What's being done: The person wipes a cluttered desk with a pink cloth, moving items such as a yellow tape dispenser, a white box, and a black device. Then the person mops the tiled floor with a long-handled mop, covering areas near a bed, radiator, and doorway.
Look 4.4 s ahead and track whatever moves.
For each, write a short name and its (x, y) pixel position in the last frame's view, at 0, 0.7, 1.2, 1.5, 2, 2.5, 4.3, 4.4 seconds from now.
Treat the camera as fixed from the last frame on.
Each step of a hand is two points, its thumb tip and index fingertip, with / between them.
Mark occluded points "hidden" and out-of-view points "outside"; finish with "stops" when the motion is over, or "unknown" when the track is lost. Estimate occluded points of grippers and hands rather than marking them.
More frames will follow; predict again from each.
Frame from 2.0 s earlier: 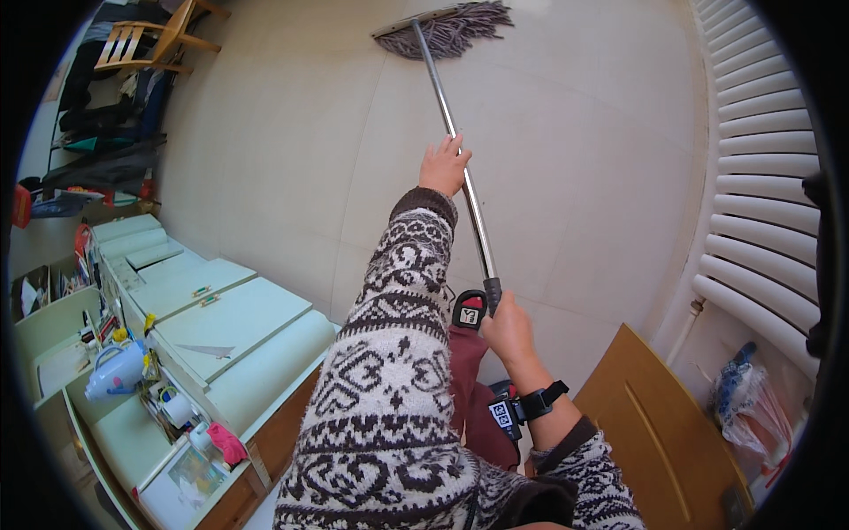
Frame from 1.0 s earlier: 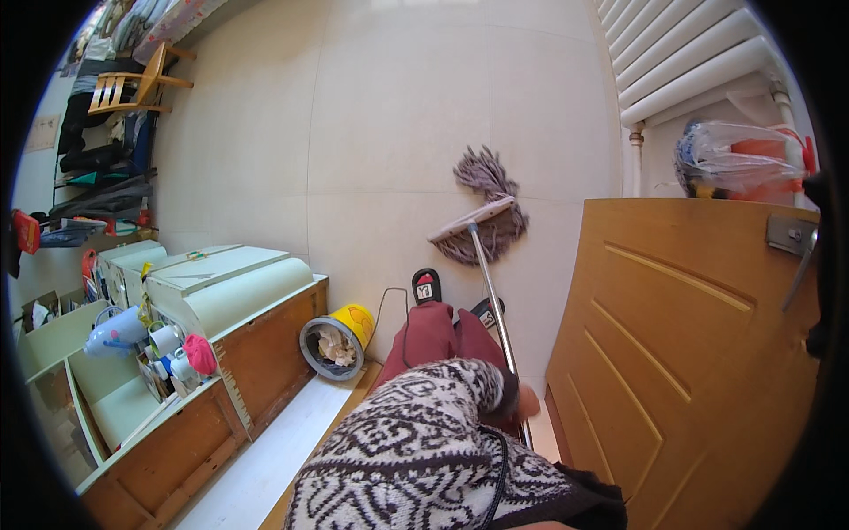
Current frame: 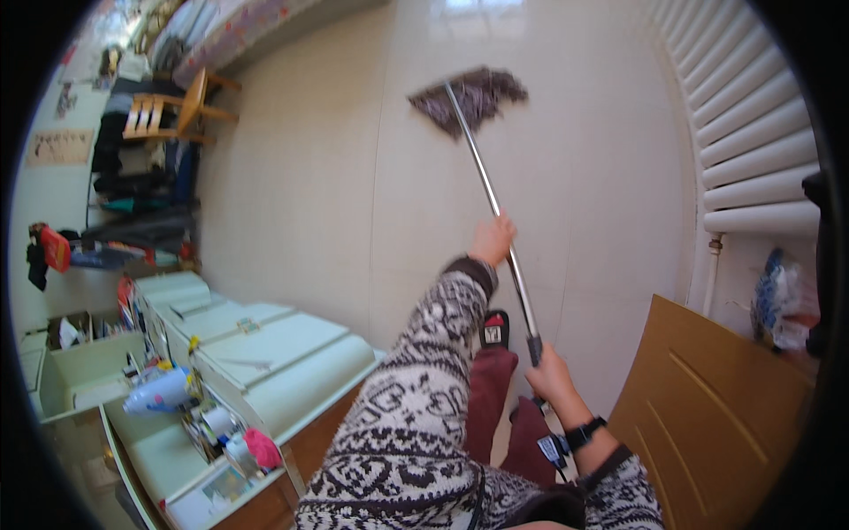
long-handled string mop: (484, 179) (408, 268) (513, 385) (508, 354) (375, 256) (295, 288) (471, 417) (472, 415)
left hand: (504, 239)/(508, 233) (444, 298)/(448, 279) (562, 453)/(567, 444) (568, 465)/(572, 460) (420, 279)/(418, 276) (329, 290)/(329, 284) (517, 427)/(520, 420) (514, 425)/(518, 418)
right hand: (536, 366)/(539, 351) (531, 421)/(537, 407) outside outside/(604, 529) (486, 397)/(491, 385) (395, 343)/(395, 331) outside outside

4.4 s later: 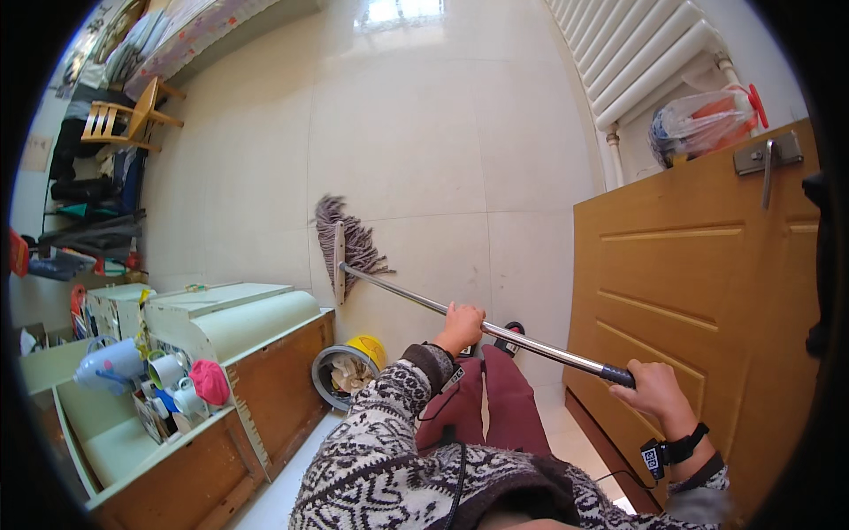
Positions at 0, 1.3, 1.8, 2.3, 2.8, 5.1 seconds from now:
long-handled string mop: (427, 302) (435, 154) (467, 191) (471, 312) (490, 226) (579, 148)
left hand: (478, 328)/(480, 320) (431, 180)/(435, 166) (476, 237)/(482, 224) (480, 414)/(482, 410) (487, 298)/(487, 295) (628, 206)/(629, 208)
right hand: (618, 391)/(635, 381) (486, 308)/(499, 316) (523, 374)/(535, 376) outside (505, 456)/(511, 459) unknown

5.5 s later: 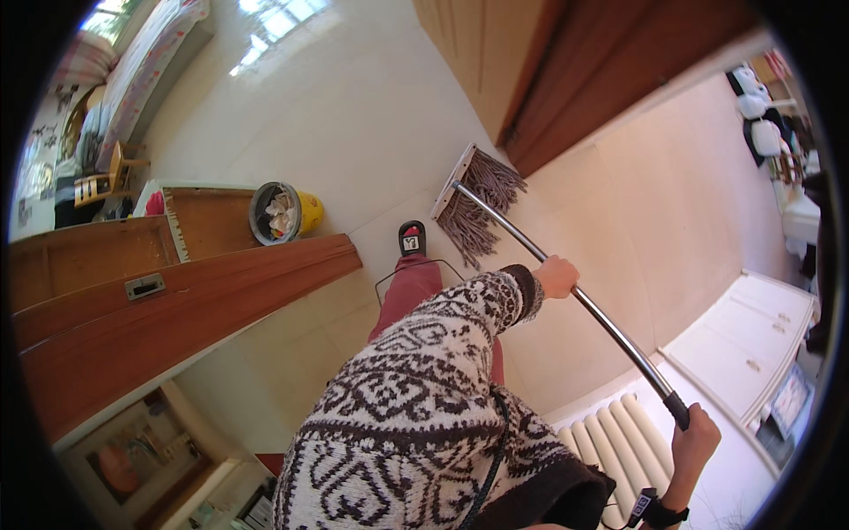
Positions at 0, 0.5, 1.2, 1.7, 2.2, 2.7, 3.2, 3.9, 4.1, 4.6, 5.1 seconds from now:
long-handled string mop: (531, 246) (498, 154) (333, 83) (375, 127) (447, 188) (490, 251) (482, 218) (478, 218) (487, 219) (470, 231) (472, 235)
left hand: (567, 288)/(564, 286) (529, 200)/(528, 199) (366, 103)/(369, 96) (420, 149)/(425, 144) (495, 228)/(497, 224) (537, 334)/(536, 331) (523, 270)/(521, 266) (511, 238)/(509, 233) (525, 234)/(522, 229) (508, 231)/(506, 227) (517, 231)/(510, 230)
right hand: (690, 421)/(695, 422) (621, 359)/(638, 348) (465, 169)/(466, 153) (547, 233)/(551, 216) (592, 344)/(601, 334) (597, 399)/(610, 395) (606, 384)/(615, 380) (604, 360)/(616, 348) (654, 333)/(661, 322) (665, 281)/(664, 266) (684, 242)/(684, 227)

